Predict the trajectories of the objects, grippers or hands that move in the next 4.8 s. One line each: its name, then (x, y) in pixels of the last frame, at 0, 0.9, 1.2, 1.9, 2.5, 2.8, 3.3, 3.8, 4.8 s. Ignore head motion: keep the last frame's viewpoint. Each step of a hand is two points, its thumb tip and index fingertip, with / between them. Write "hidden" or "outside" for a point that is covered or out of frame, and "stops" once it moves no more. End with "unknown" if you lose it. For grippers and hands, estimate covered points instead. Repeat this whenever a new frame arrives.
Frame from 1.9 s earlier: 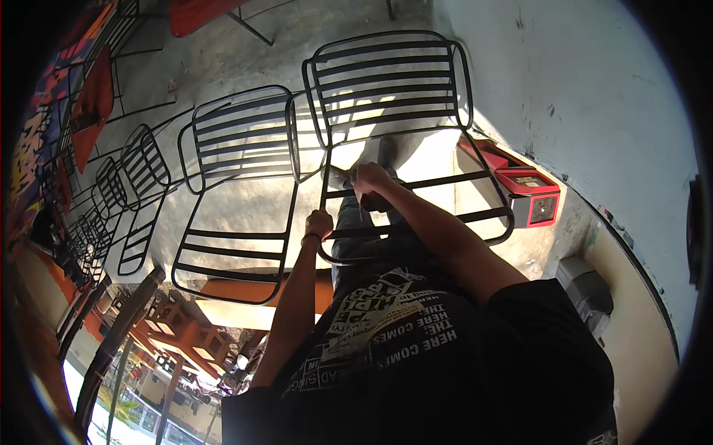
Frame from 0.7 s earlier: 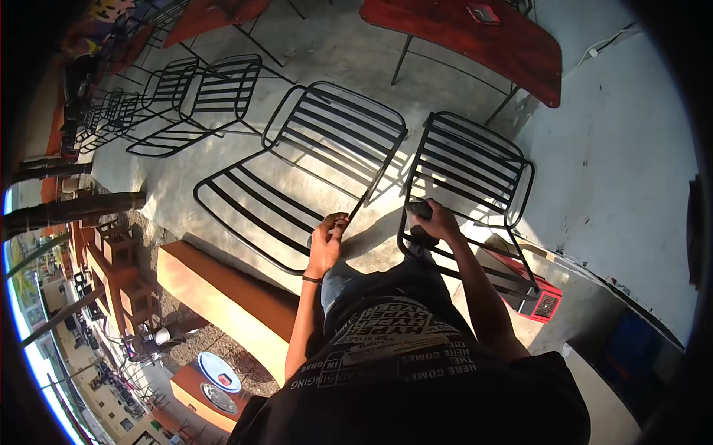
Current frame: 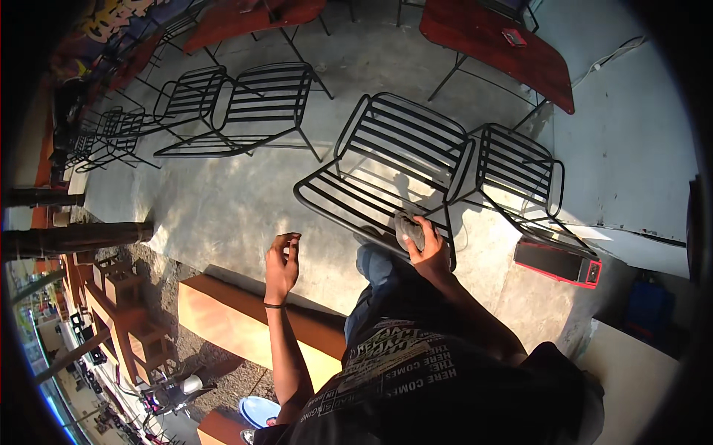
dark cleaning cloth: (409, 230) (319, 172) (344, 182) (352, 200) (377, 231) (373, 229) (383, 140) (415, 96) (396, 113)
left hand: (294, 238)/(297, 237) (209, 189)/(209, 184) (199, 165)/(195, 170) (212, 162)/(200, 161) (208, 165)/(198, 162) (201, 168)/(192, 164) (196, 180)/(183, 181) (238, 107)/(220, 106) (316, 55)/(315, 61)
right hand: (408, 238)/(417, 218) (318, 177)/(327, 159) (338, 188)/(355, 176) (354, 206)/(372, 195) (376, 226)/(396, 226) (368, 218)/(387, 219) (377, 133)/(388, 135) (417, 87)/(430, 95) (387, 109)/(401, 118)

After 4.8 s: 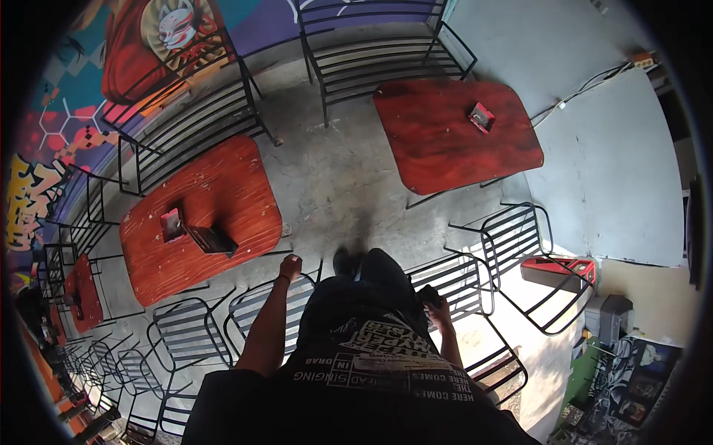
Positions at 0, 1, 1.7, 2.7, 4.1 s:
dark cleaning cloth: (428, 298) (451, 282) (479, 240) (488, 227) (523, 219)
left hand: (299, 258)/(300, 260) (322, 247)/(322, 250) (367, 222)/(363, 226) (454, 176)/(453, 169) (479, 162)/(475, 153)
right hand: (422, 303)/(432, 297) (444, 282)/(452, 281) (485, 244)/(484, 242) (488, 233)/(493, 225) (521, 225)/(527, 220)

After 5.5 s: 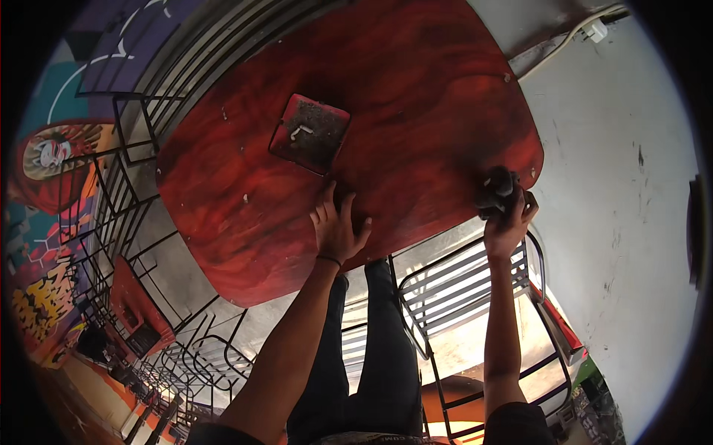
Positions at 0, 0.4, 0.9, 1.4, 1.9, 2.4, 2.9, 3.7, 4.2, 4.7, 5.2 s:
dark cleaning cloth: (497, 192) (452, 81) (431, 146) (417, 313) (430, 301) (429, 285) (448, 245) (464, 196) (502, 282) (502, 243) (172, 222)
square red ashtray: (310, 133) (310, 133) (310, 133) (310, 133) (310, 133) (310, 133) (310, 133) (310, 133) (318, 129) (294, 153) (112, 399)
right hand: (502, 204)/(517, 182) (455, 89)/(456, 70) (433, 178)/(431, 150) (419, 318)/(425, 309) (428, 308)/(438, 302) (434, 288)/(443, 281) (457, 248)/(461, 243) (476, 185)/(472, 191) (503, 283)/(502, 276) (507, 250)/(513, 232) (199, 269)/(190, 242)

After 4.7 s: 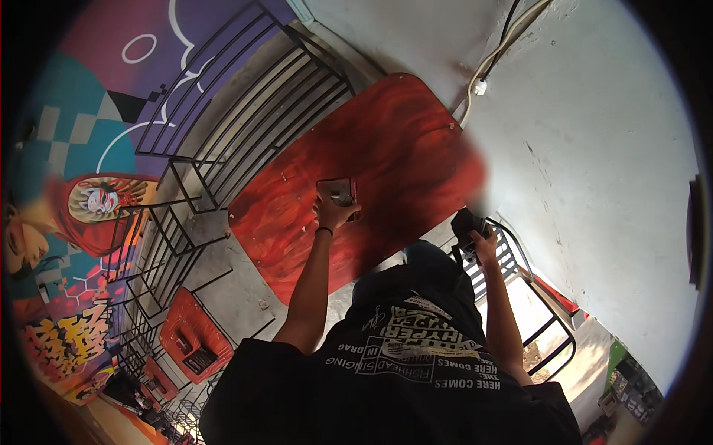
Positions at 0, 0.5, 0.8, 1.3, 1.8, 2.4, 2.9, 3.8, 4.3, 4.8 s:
dark cleaning cloth: (467, 229) (297, 220) (325, 254) (336, 284) (345, 307) (333, 322) (296, 299) (315, 262) (289, 266) (278, 252)
square red ashtray: (336, 196) (286, 268) (275, 286) (254, 309) (243, 342) (233, 362) (248, 359) (261, 312) (243, 320) (271, 336)
left hand: (356, 210)/(316, 188) (330, 271)/(254, 265) (329, 280)/(251, 279) (317, 306)/(242, 275) (293, 343)/(236, 300) (283, 363)/(224, 323) (296, 362)/(244, 324) (247, 293)/(265, 271) (224, 295)/(236, 271) (248, 296)/(252, 263)
right hand: (470, 232)/(474, 221) (313, 236)/(303, 230) (311, 262)/(292, 249) (319, 270)/(306, 247) (321, 296)/(317, 279) (325, 320)/(316, 302) (311, 312)/(295, 294) (305, 299)/(307, 254) (299, 276)/(291, 250) (284, 251)/(283, 235)

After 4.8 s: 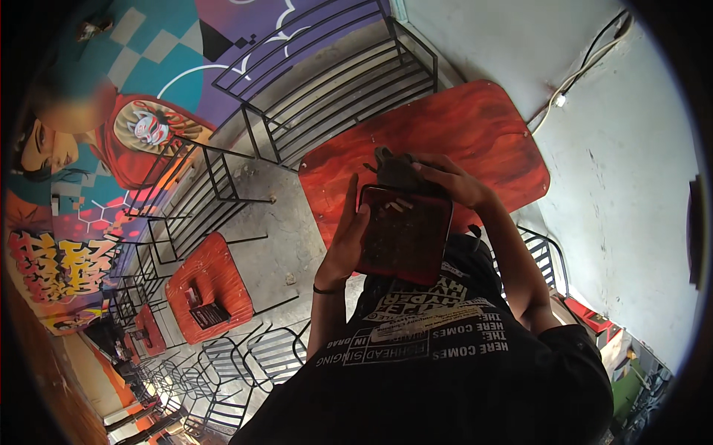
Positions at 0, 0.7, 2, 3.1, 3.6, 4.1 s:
dark cleaning cloth: (399, 171) (448, 183) (422, 190) (436, 165) (404, 178) (448, 154)
square red ashtray: (401, 235) (426, 233) (409, 250) (414, 223) (435, 243) (442, 219)
left hand: (364, 201)/(366, 177) (357, 245)/(391, 224) (349, 256)/(389, 237) (358, 236)/(388, 216) (376, 197)/(412, 207) (403, 240)/(414, 216)
right hand: (414, 166)/(404, 160) (462, 203)/(448, 177) (428, 195)/(417, 201) (444, 183)/(435, 173) (430, 182)/(416, 166) (470, 157)/(441, 163)

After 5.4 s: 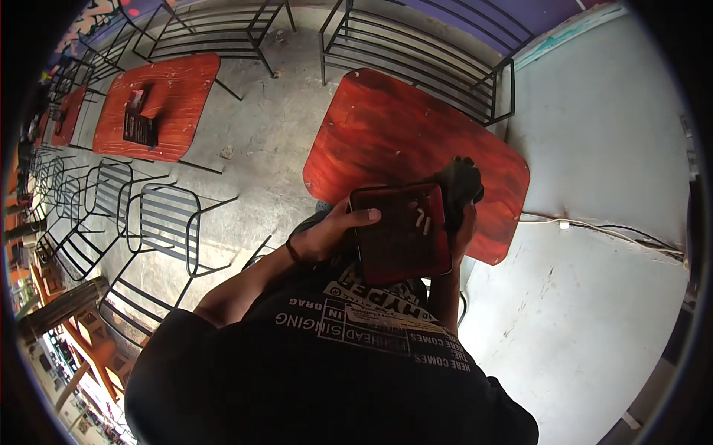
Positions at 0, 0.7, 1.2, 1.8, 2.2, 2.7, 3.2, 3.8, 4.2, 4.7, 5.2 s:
dark cleaning cloth: (460, 186) (417, 200) (458, 248) (469, 240) (444, 224) (429, 215) (418, 197) (406, 200) (403, 198) (398, 198) (389, 193)
square red ashtray: (400, 234) (395, 262) (418, 207) (444, 194) (431, 184) (433, 179) (431, 169) (427, 173) (428, 171) (428, 173) (419, 173)
left hand: (374, 198)/(398, 201) (393, 196)/(396, 198) (387, 155)/(387, 178) (416, 161)/(419, 174) (394, 173)/(397, 182) (307, 275)/(305, 275) (316, 288)/(313, 282) (302, 292)/(303, 294) (291, 281)/(293, 287) (276, 292)/(277, 299) (228, 302)/(231, 305)
right hand: (450, 211)/(453, 193) (437, 235)/(410, 221) (468, 218)/(434, 219) (469, 213)/(453, 204) (450, 203)/(437, 204) (443, 190)/(431, 195) (435, 181)/(424, 183) (426, 184)/(415, 194) (426, 180)/(418, 193) (416, 181)/(412, 197) (405, 182)/(406, 191)

